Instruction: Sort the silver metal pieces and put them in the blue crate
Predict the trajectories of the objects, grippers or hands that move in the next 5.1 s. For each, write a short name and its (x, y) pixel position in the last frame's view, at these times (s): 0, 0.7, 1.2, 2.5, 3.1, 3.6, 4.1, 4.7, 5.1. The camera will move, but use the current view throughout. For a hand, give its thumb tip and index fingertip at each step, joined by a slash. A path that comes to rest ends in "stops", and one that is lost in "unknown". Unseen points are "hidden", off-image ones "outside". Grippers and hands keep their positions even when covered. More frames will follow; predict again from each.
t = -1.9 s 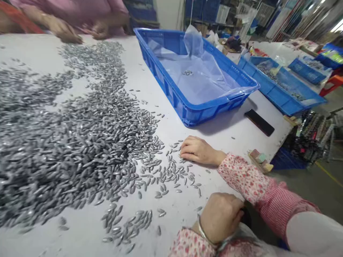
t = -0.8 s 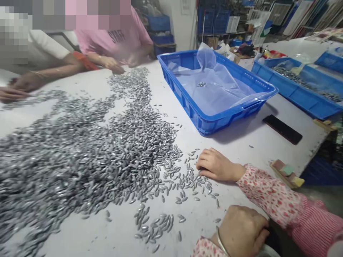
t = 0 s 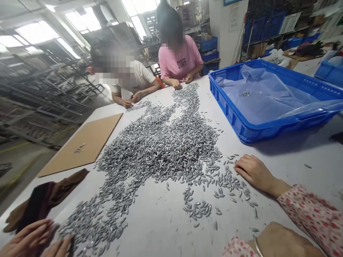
right hand: (236, 167)/(236, 170) (244, 160)/(244, 161) (245, 162)/(246, 162) (251, 158)/(252, 159) (248, 164)/(250, 165) (245, 174)/(247, 173) (240, 184)/(243, 177) (245, 160)/(246, 162) (242, 181)/(245, 177)

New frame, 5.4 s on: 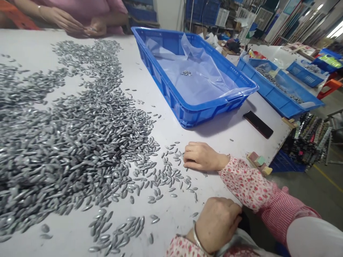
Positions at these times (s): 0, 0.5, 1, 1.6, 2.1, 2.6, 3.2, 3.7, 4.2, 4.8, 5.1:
small oval silver metal piece: hidden hidden hidden hidden (199, 136) (193, 145) stops
right hand: (182, 166)/(187, 164) (180, 169)/(181, 167) (181, 164)/(185, 161) (178, 171)/(179, 168) (193, 136)/(194, 140) (189, 187)/(188, 178) (191, 175)/(192, 169) (183, 173)/(188, 172) (193, 162)/(195, 163) (214, 142)/(215, 143) (223, 149)/(222, 150)

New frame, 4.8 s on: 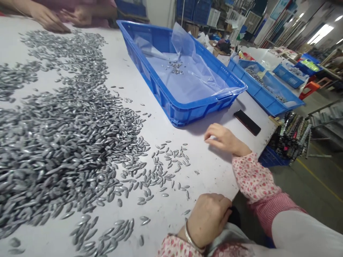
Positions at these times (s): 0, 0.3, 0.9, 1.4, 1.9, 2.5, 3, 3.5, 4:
right hand: (205, 140)/(206, 141) (214, 147)/(213, 148) (188, 162)/(189, 163) (187, 174)/(189, 174) (178, 189)/(179, 186) (185, 161)/(188, 163) (184, 183)/(187, 181) (181, 199)/(183, 187) (176, 188)/(182, 184)

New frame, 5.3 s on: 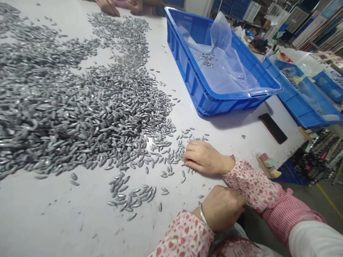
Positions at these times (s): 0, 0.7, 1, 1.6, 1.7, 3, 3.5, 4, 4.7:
left hand: (244, 212)/(240, 208) (244, 211)/(241, 207) (244, 210)/(240, 207) (252, 211)/(247, 207) (218, 211)/(215, 210) unknown
right hand: (184, 162)/(187, 163) (173, 170)/(169, 169) (174, 172)/(178, 169) (170, 172)/(175, 172) (171, 174)/(175, 174) unknown

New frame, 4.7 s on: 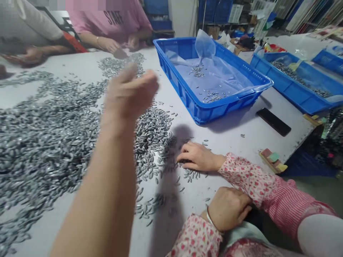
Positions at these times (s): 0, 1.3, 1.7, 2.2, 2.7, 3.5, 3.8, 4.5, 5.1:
left hand: (247, 204)/(250, 208) (252, 210)/(248, 207) stops
right hand: (181, 167)/(177, 161) (185, 154)/(186, 156) (194, 141)/(194, 142) (182, 162)/(187, 160) (182, 161)/(184, 160) (187, 170)/(187, 169) (185, 169)/(189, 168) (188, 170)/(193, 169) (183, 175)/(187, 173)

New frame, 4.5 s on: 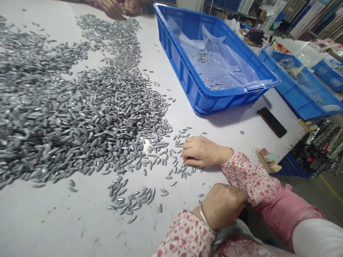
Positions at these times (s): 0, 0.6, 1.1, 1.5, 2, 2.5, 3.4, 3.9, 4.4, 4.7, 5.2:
left hand: (244, 207)/(240, 206) (244, 207)/(241, 204) (244, 207)/(242, 203) (245, 208)/(241, 204) (247, 205)/(246, 200) (247, 207)/(245, 202) (248, 205)/(247, 197) stops
right hand: (182, 163)/(188, 162) (176, 169)/(181, 166) (180, 181)/(183, 174) (177, 179)/(183, 175) (162, 197)/(168, 192) (158, 187)/(168, 180) (150, 199)/(157, 192) (157, 195)/(163, 190) (154, 193)/(158, 184) (153, 194)/(159, 185) (150, 193)/(159, 186)

